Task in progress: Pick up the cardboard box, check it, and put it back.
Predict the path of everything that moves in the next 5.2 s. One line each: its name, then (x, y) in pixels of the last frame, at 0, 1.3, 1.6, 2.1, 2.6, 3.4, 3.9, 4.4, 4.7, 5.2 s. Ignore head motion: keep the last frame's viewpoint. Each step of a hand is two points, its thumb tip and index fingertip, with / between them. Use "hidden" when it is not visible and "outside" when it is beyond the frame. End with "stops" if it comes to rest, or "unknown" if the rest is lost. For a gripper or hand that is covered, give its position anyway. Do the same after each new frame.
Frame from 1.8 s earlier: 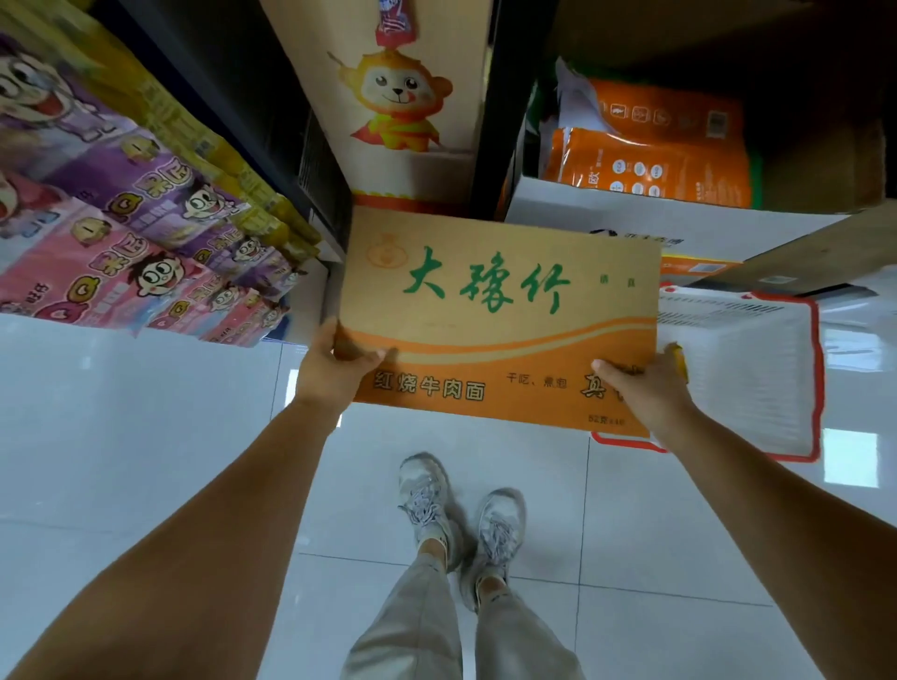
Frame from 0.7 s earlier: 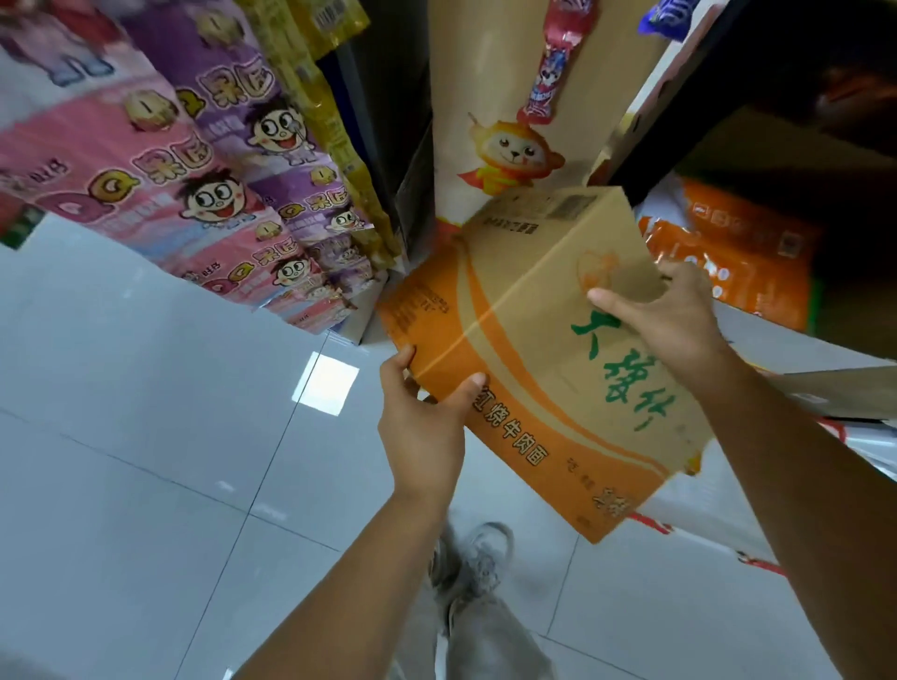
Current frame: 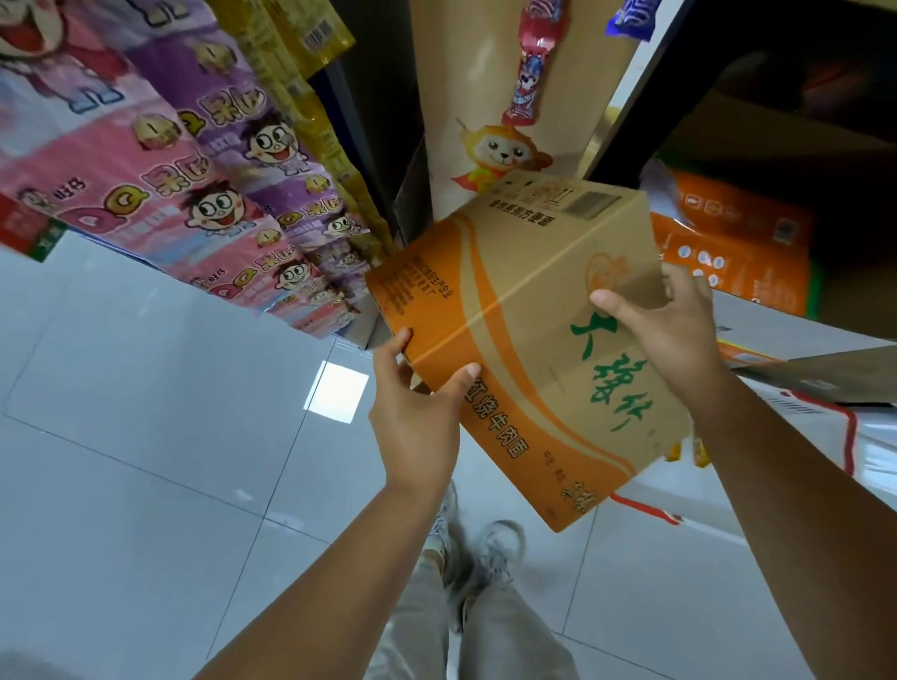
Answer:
brown and orange cardboard noodle box: (540, 344) (498, 361) (485, 359) (492, 354) (503, 358) (538, 374) (540, 378) (528, 355) (531, 350) (485, 486)
left hand: (470, 355)/(403, 325) (666, 348)/(649, 279) (650, 350)/(641, 278) (633, 343)/(627, 265) (532, 337)/(519, 284) (458, 311)/(414, 310) (456, 336)/(439, 329) (453, 362)/(422, 340) (475, 325)/(436, 303) (418, 469)/(376, 441)
right hand: (595, 288)/(638, 266) (647, 441)/(665, 450) (634, 450)/(649, 451) (612, 461)/(640, 464) (648, 436)/(657, 440) (649, 436)/(697, 424) (702, 428)/(701, 412) (649, 439)/(666, 428) (643, 374)/(667, 360) (587, 534)/(623, 513)

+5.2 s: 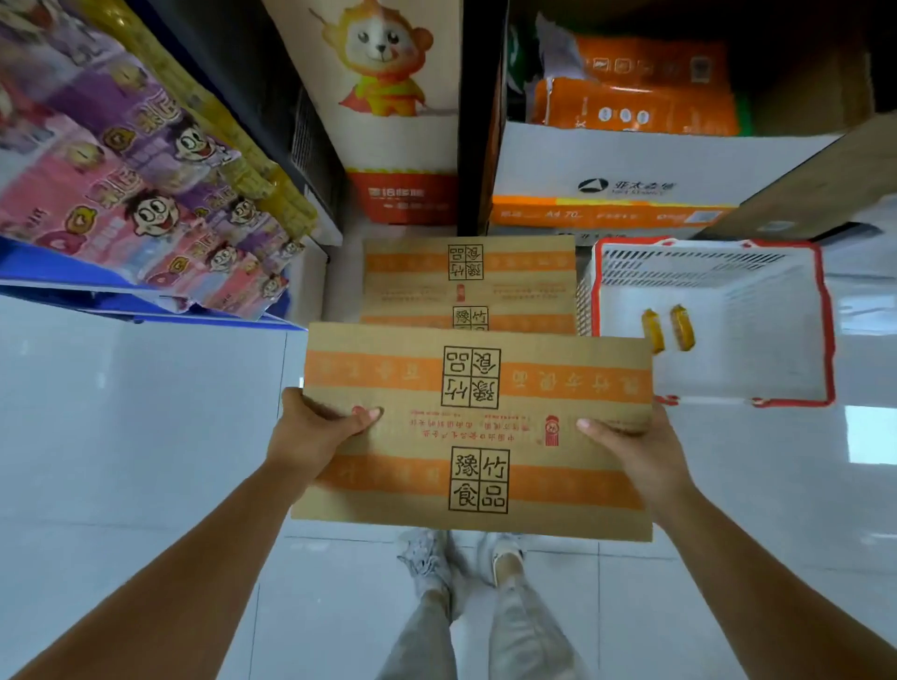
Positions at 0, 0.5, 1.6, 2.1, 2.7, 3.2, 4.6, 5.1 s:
brown and orange cardboard noodle box: (476, 429) (478, 454) (459, 477) stops
brown and orange cardboard noodle box: (469, 285) (469, 285) (467, 295) (476, 294) (468, 434) (462, 491) (466, 514) (451, 531)
left hand: (379, 409)/(328, 397) (382, 459)/(329, 450) (401, 305)/(369, 299) (391, 304)/(357, 303) (347, 430)/(304, 422) (365, 440)/(334, 419) (348, 541)/(308, 477) (318, 488)/(308, 441)
right hand: (575, 420)/(608, 390) (569, 451)/(601, 419) (532, 310)/(555, 291) (562, 311)/(578, 302) (593, 451)/(619, 430) (566, 453)/(588, 428) (576, 555)/(633, 477) (607, 529)/(649, 484)

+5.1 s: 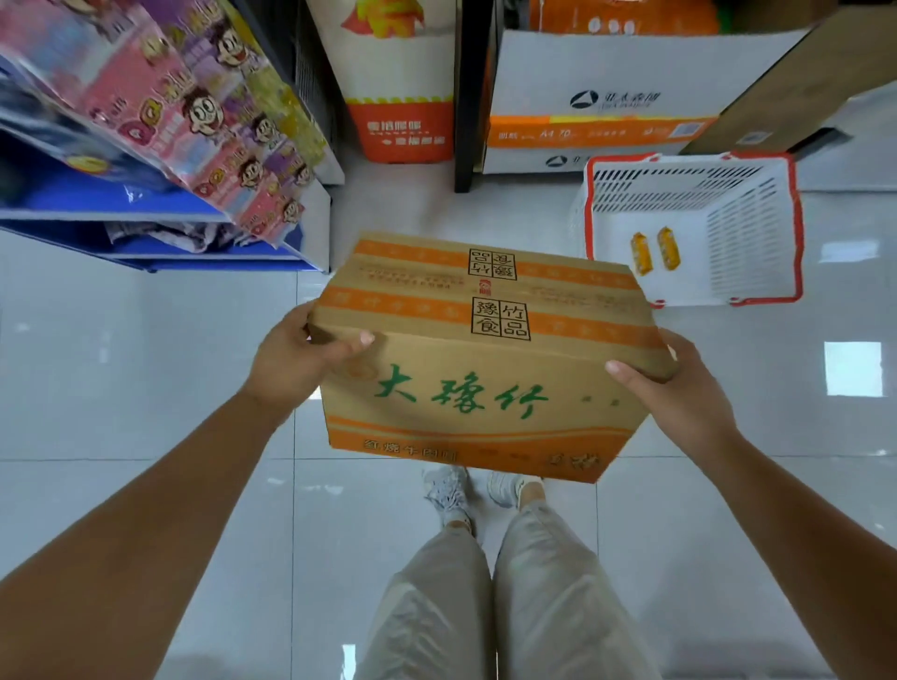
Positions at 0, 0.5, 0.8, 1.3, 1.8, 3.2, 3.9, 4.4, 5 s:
brown and orange cardboard noodle box: (484, 353) (480, 344) (482, 363) (486, 328) (489, 318) (466, 322) (450, 273) (461, 282) (463, 314)
left hand: (370, 337)/(353, 308) (373, 296)/(345, 265) (375, 309)/(354, 293) (384, 381)/(347, 349) (380, 320)/(344, 301) (364, 363)/(339, 374) (383, 308)/(301, 290) (391, 312)/(308, 295) (355, 379)/(315, 399)
right hand: (607, 362)/(640, 332) (606, 323)/(632, 293) (596, 315)/(620, 278) (559, 405)/(617, 331) (587, 335)/(626, 282) (397, 269)/(424, 206) (503, 223)/(542, 189) (511, 213)/(554, 184) (427, 325)/(426, 268)

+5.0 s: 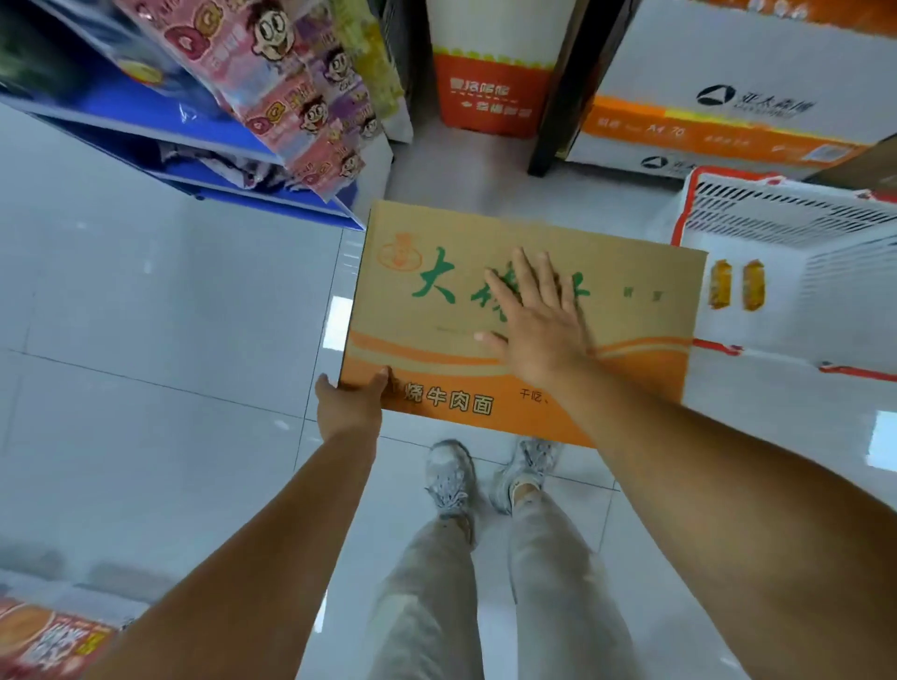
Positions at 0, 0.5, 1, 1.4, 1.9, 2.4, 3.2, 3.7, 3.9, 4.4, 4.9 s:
brown and orange cardboard noodle box: (519, 325) (683, 330) (774, 394) (722, 392) (677, 334) (603, 305) (625, 264) (615, 176) (620, 124) (567, 185) (565, 188)
left hand: (384, 370)/(337, 379) (634, 279)/(620, 204) (628, 292)/(605, 215) (571, 265)/(547, 185) (630, 302)/(632, 226) (435, 224)/(380, 188) (425, 332)/(370, 334) (439, 227)/(394, 229) (462, 158)/(415, 163) (471, 179)/(441, 178) (461, 229)/(427, 214)
right hand: (477, 329)/(490, 264) (627, 397)/(700, 404) (600, 422)/(641, 427) (561, 424)/(611, 428) (629, 420)/(639, 427) (664, 277)/(674, 278) (665, 374)/(676, 362) (683, 286)/(708, 290) (705, 208)/(736, 208) (641, 212)/(657, 211) (621, 250)/(638, 241)

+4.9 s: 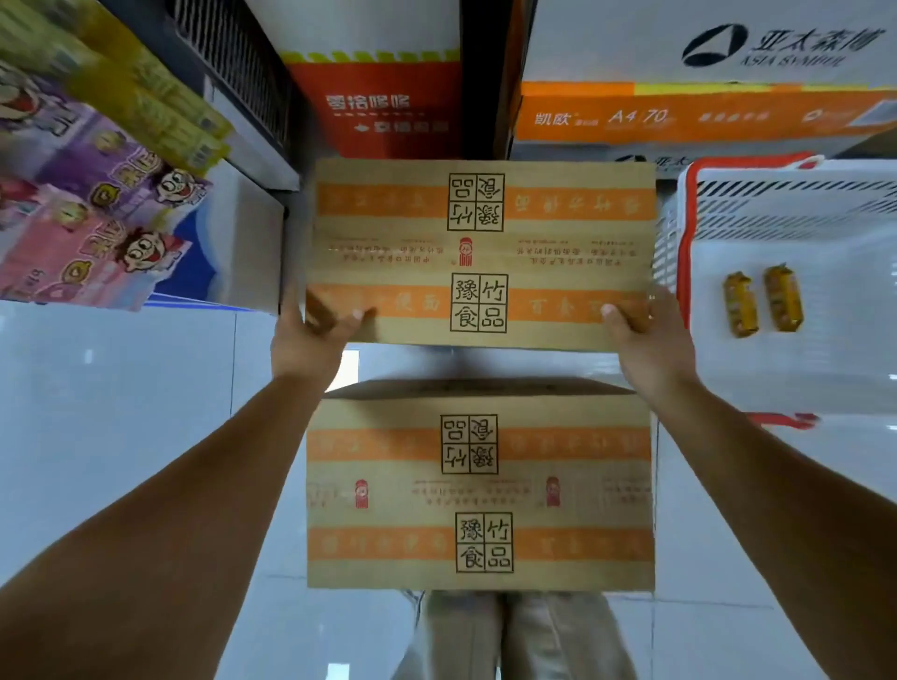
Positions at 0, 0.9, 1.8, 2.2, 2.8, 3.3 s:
brown and orange cardboard noodle box: (479, 491) (499, 506) (523, 143) (518, 103) (517, 140) (510, 158)
left hand: (361, 311)/(312, 294) (338, 468)/(296, 470) (244, 169)/(187, 129) (233, 167)/(178, 142) (237, 205)/(184, 167) (244, 206)/(178, 187)
right hand: (606, 305)/(628, 284) (662, 490)/(693, 470) (765, 194)/(864, 105) (773, 185)/(858, 84) (764, 223)/(866, 126) (756, 215)/(857, 137)

